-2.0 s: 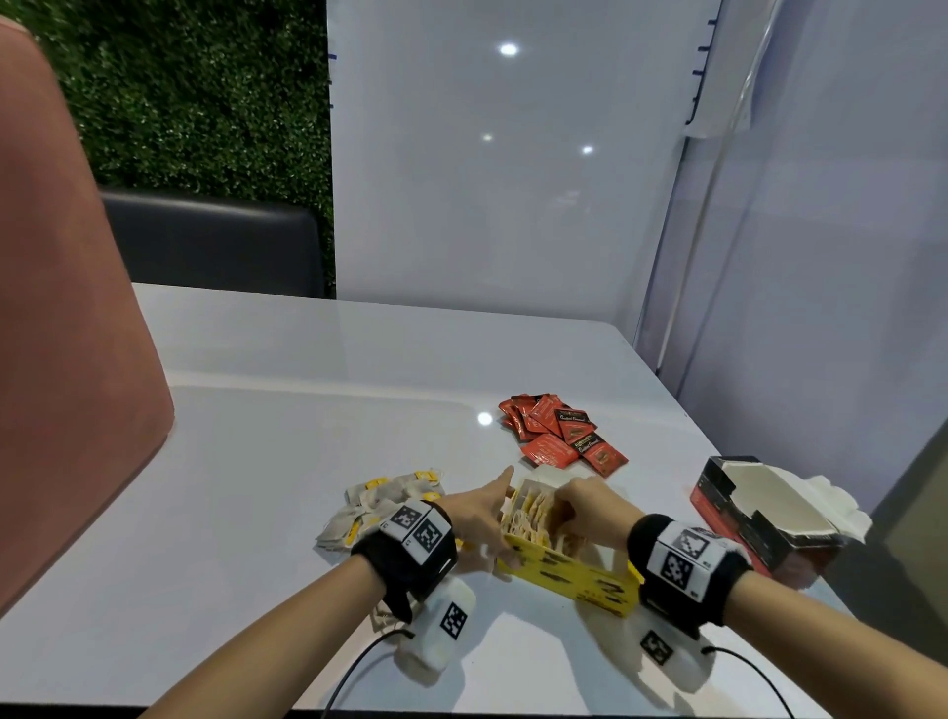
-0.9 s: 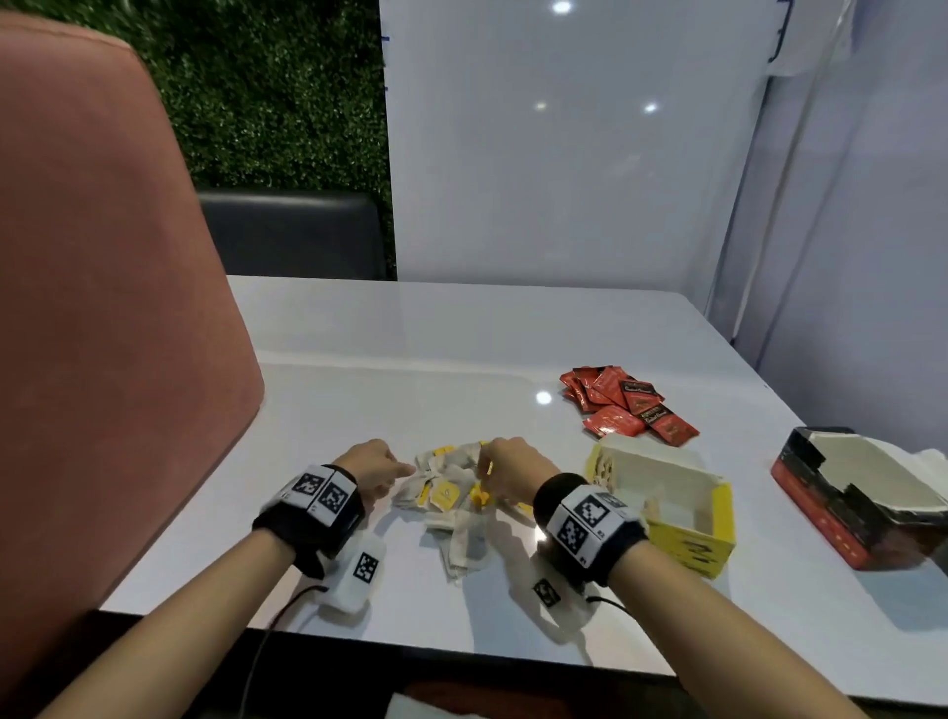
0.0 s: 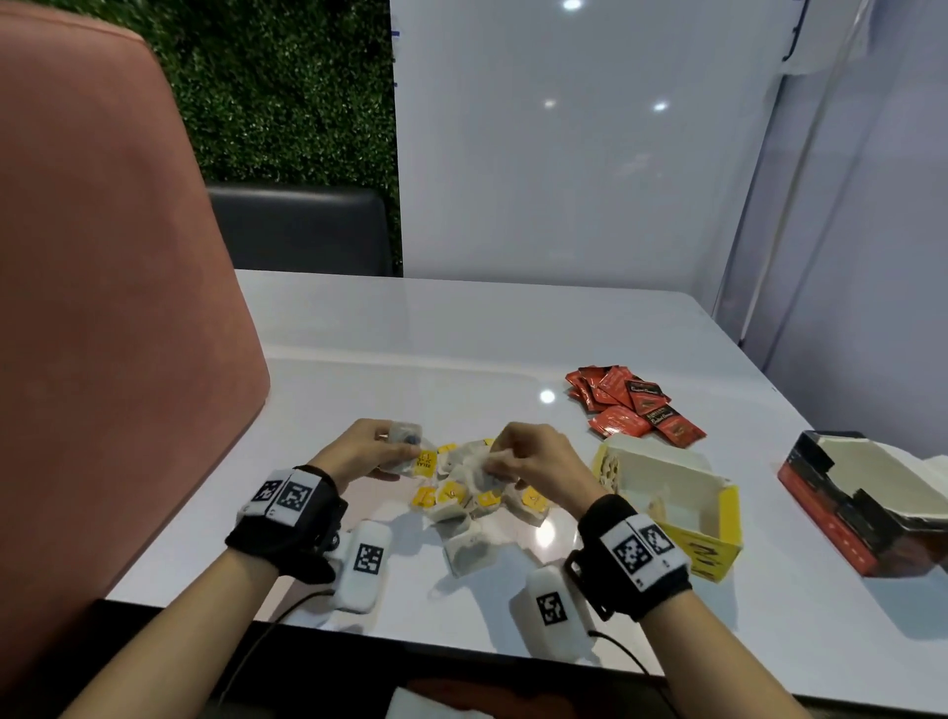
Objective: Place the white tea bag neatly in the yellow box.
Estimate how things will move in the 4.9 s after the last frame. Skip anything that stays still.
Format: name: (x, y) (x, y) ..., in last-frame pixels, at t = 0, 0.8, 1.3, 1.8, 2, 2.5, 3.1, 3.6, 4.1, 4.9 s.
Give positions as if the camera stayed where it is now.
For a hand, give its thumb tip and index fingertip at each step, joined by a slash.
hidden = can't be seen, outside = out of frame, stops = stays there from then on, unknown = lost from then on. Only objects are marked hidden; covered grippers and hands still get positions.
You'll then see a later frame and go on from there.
bunch of white tea bags: (452, 464) (468, 474) (481, 468) (479, 498) (475, 501) (474, 470) (413, 483) (514, 511) (681, 441) (610, 468)
left hand: (420, 449)/(420, 438) (478, 484)/(485, 481) (477, 481)/(488, 484) (456, 526)/(481, 496) (465, 517)/(497, 496) (472, 470)/(490, 475) (425, 448)/(435, 447) (523, 482)/(552, 511) (591, 466)/(586, 428) (593, 483)/(605, 479)
right hand: (487, 461)/(494, 460) (503, 465)/(496, 468) (528, 458)/(517, 445) (522, 488)/(528, 483) (506, 475)/(506, 472) (483, 477)/(490, 474) (466, 481)/(467, 465) (503, 529)/(502, 488) (696, 445)/(675, 432) (636, 487)/(609, 465)

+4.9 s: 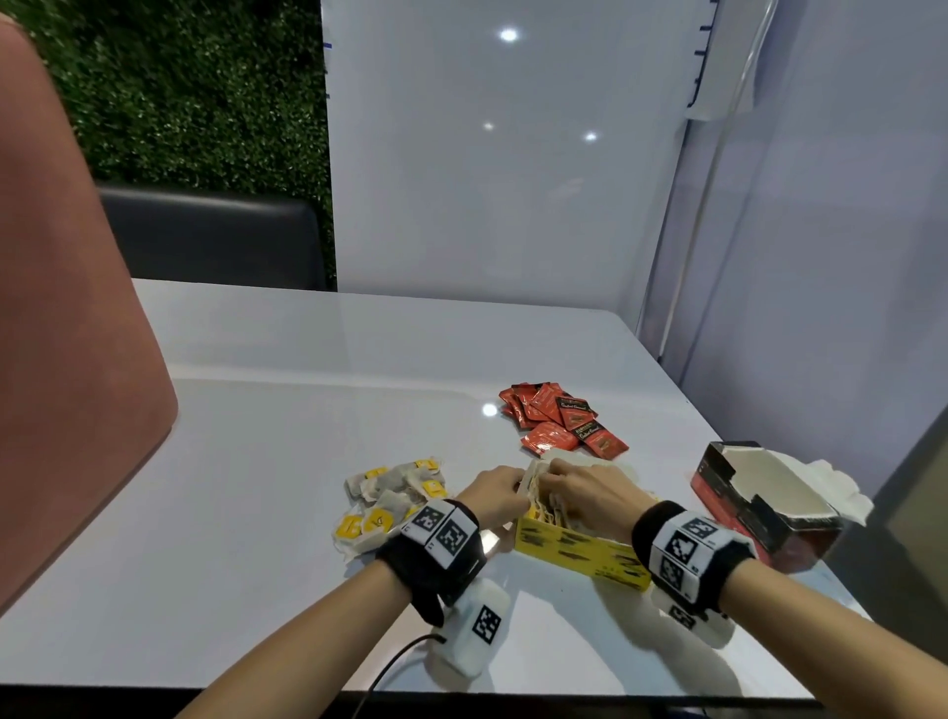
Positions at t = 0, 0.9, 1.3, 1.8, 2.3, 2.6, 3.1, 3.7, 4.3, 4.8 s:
yellow cardboard box: (584, 537) (595, 518) stops
bunch of white tea bags: hidden hidden hidden (405, 501) (412, 472) (408, 468) (442, 449) (424, 452) stops
left hand: (522, 502)/(534, 497) (407, 477)/(416, 462) (387, 550)/(406, 472) (374, 496)/(367, 489) (379, 482)/(376, 468) (397, 468)/(402, 448) (402, 464)/(407, 453) (400, 433)/(411, 428) (388, 430)/(390, 426) (404, 435)/(422, 440)
right hand: (563, 504)/(538, 483) (557, 470)/(546, 460) (443, 499)/(453, 472) (462, 496)/(466, 496) (436, 478)/(428, 473) (425, 468)/(421, 464) (454, 443)/(444, 443) (439, 456)/(429, 449) (444, 452)/(438, 450) (447, 456)/(442, 455)

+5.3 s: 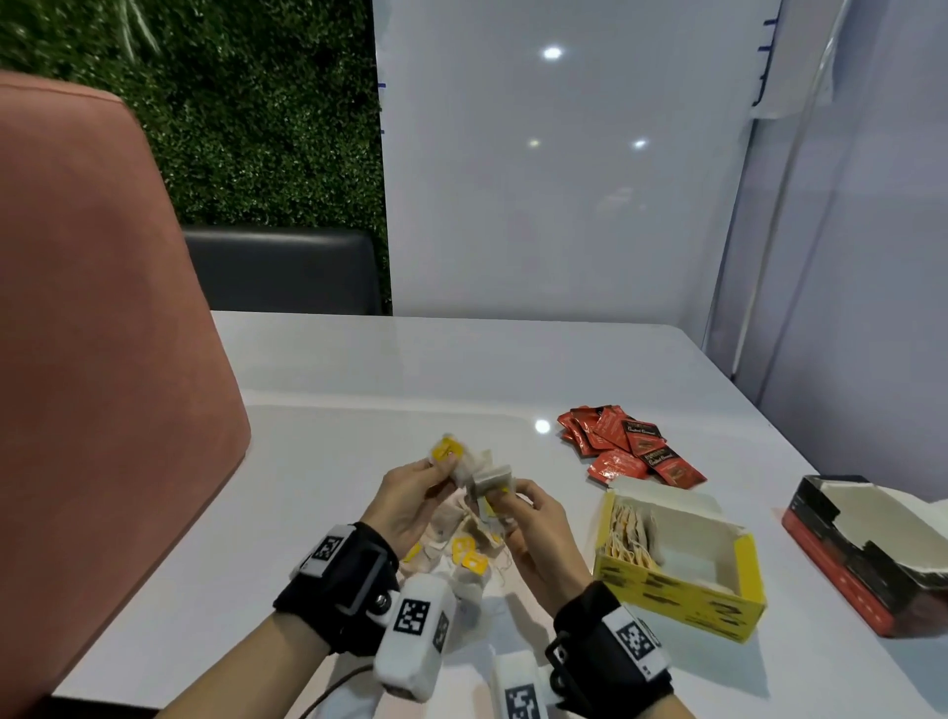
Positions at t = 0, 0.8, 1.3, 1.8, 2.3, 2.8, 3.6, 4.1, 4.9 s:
bunch of white tea bags: (476, 476) (483, 488) (493, 521) (476, 523) (496, 545) (490, 564) (497, 559) (486, 549) (497, 570)
left hand: (452, 454)/(467, 458) (476, 484)/(504, 487) (479, 463)/(508, 511) (478, 522)/(496, 537) (481, 511)/(515, 543) (487, 506)/(520, 544) (503, 528)/(533, 536) (497, 513)/(514, 521) (497, 524)/(531, 544)
right hand: (493, 494)/(486, 488) (518, 495)/(510, 480) (530, 523)/(524, 530) (553, 479)/(546, 460) (522, 525)/(514, 509) (488, 537)/(476, 504) (506, 538)/(505, 516) (484, 563)/(489, 542) (517, 550)/(492, 534)

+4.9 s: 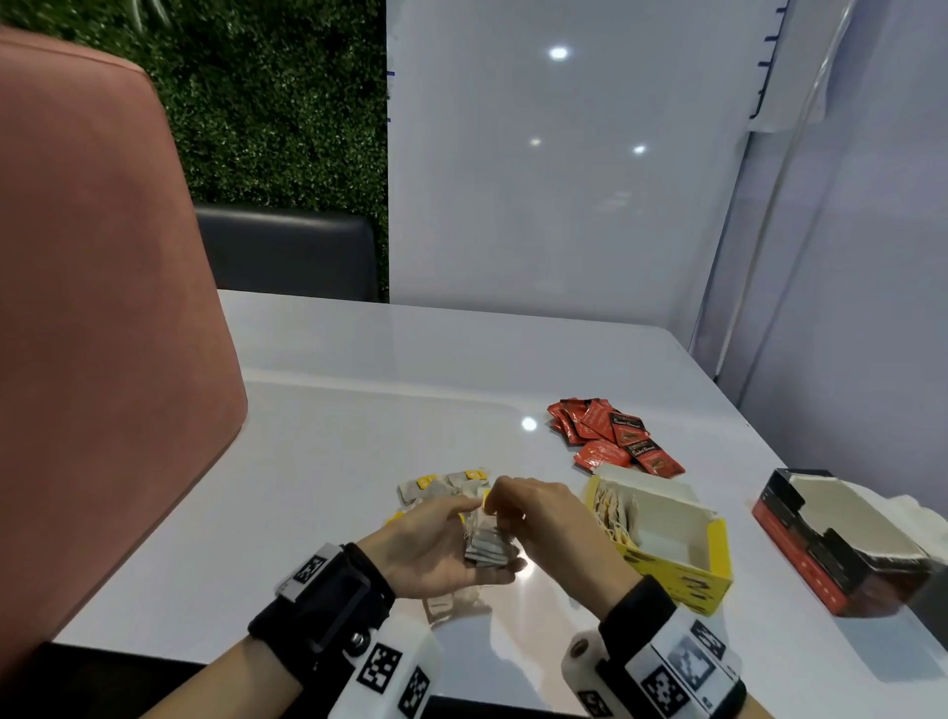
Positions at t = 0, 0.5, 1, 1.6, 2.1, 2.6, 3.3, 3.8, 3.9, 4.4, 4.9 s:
bunch of white tea bags: (487, 538) (484, 539) (484, 540) (477, 538) (524, 514) (672, 498) (638, 533) (645, 536) stops
left hand: (489, 496)/(520, 516) (491, 492)/(521, 513) (493, 490)/(522, 508) (496, 494)/(518, 505) (517, 529)/(515, 495) (619, 519)/(577, 428) (596, 560)/(567, 438) (592, 568)/(573, 447) (598, 573)/(570, 442) (590, 565)/(571, 455) (450, 478)/(453, 466)
right hand: (507, 521)/(484, 506) (501, 521)/(488, 519) (498, 524)/(487, 516) (487, 538)/(477, 529) (524, 524)/(510, 478) (681, 493)/(649, 482) (641, 547)/(614, 526) (662, 546)/(632, 507) (668, 551)/(642, 509) (677, 552)/(651, 535) (577, 508)/(567, 493)

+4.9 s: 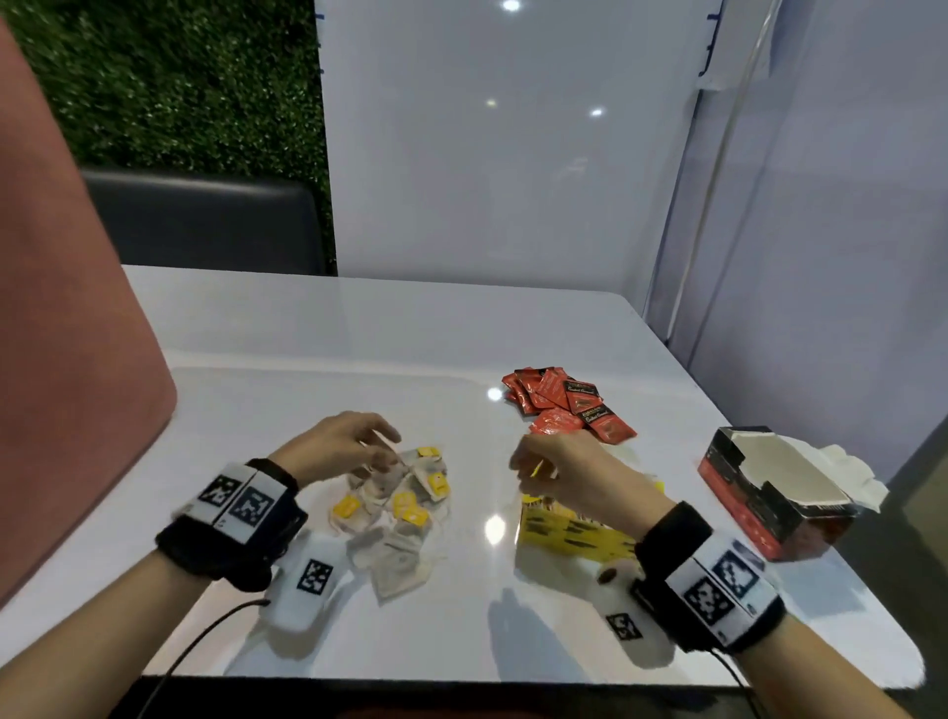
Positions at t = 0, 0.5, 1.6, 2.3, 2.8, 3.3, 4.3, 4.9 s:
bunch of white tea bags: hidden hidden (393, 565) (431, 534) (425, 529) (447, 512) (417, 478) (422, 484)
left hand: (395, 459)/(400, 446) (373, 531)/(364, 519) (339, 517)/(332, 501) (353, 469)/(367, 468) (356, 491)/(362, 480) (356, 484)/(352, 466) (404, 472)/(438, 468) (414, 476)/(437, 472)
right hand: (525, 481)/(515, 467) (408, 517)/(387, 501) (401, 581)/(398, 547) (430, 553)/(456, 521) (427, 545)/(446, 519) (434, 520)/(439, 512) (426, 476)/(403, 441) (436, 469)/(429, 454)

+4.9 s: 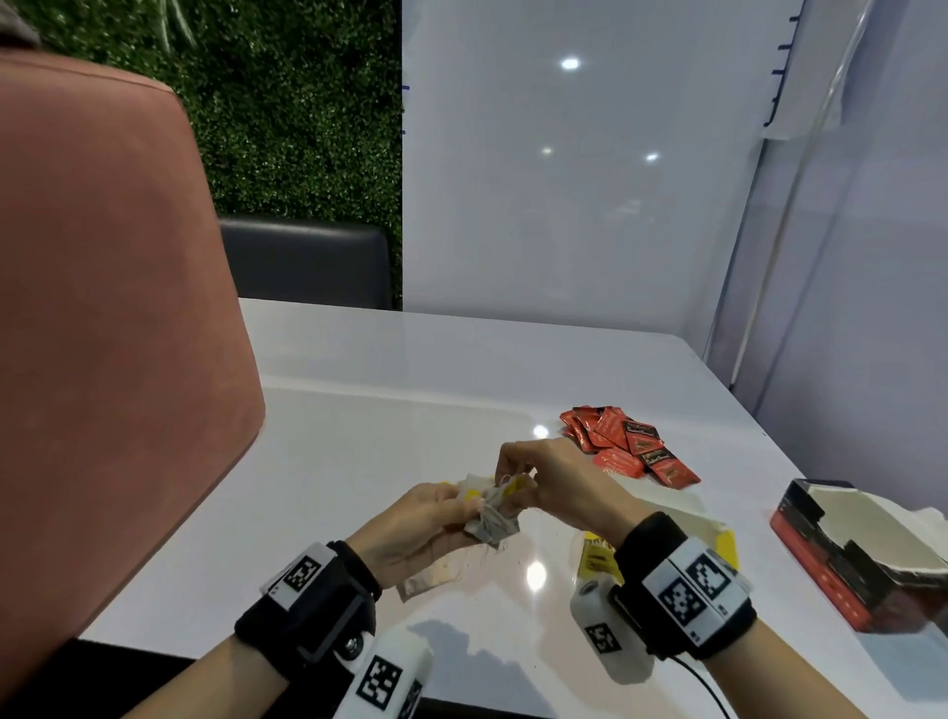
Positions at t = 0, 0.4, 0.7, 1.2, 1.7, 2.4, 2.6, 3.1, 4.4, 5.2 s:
bunch of white tea bags: (492, 510) (509, 527) (485, 517) (484, 536) (478, 546) (474, 547) (472, 547) (456, 543) (460, 537) (466, 542)
left hand: (485, 501)/(505, 499) (442, 490)/(452, 479) (476, 495)/(467, 513) (480, 480)/(519, 521) (469, 475)/(515, 529) (464, 490)/(515, 519) (475, 500)/(507, 523) (480, 531)/(483, 523) (451, 484)/(488, 533) (463, 506)/(501, 511)
right hand: (505, 496)/(500, 481) (520, 516)/(497, 487) (494, 506)/(477, 484) (490, 522)/(470, 499) (487, 517)/(483, 514) (490, 539)/(485, 534) (501, 509)/(511, 518) (505, 536)/(510, 534) (499, 512)/(511, 508) (475, 536)/(473, 533)

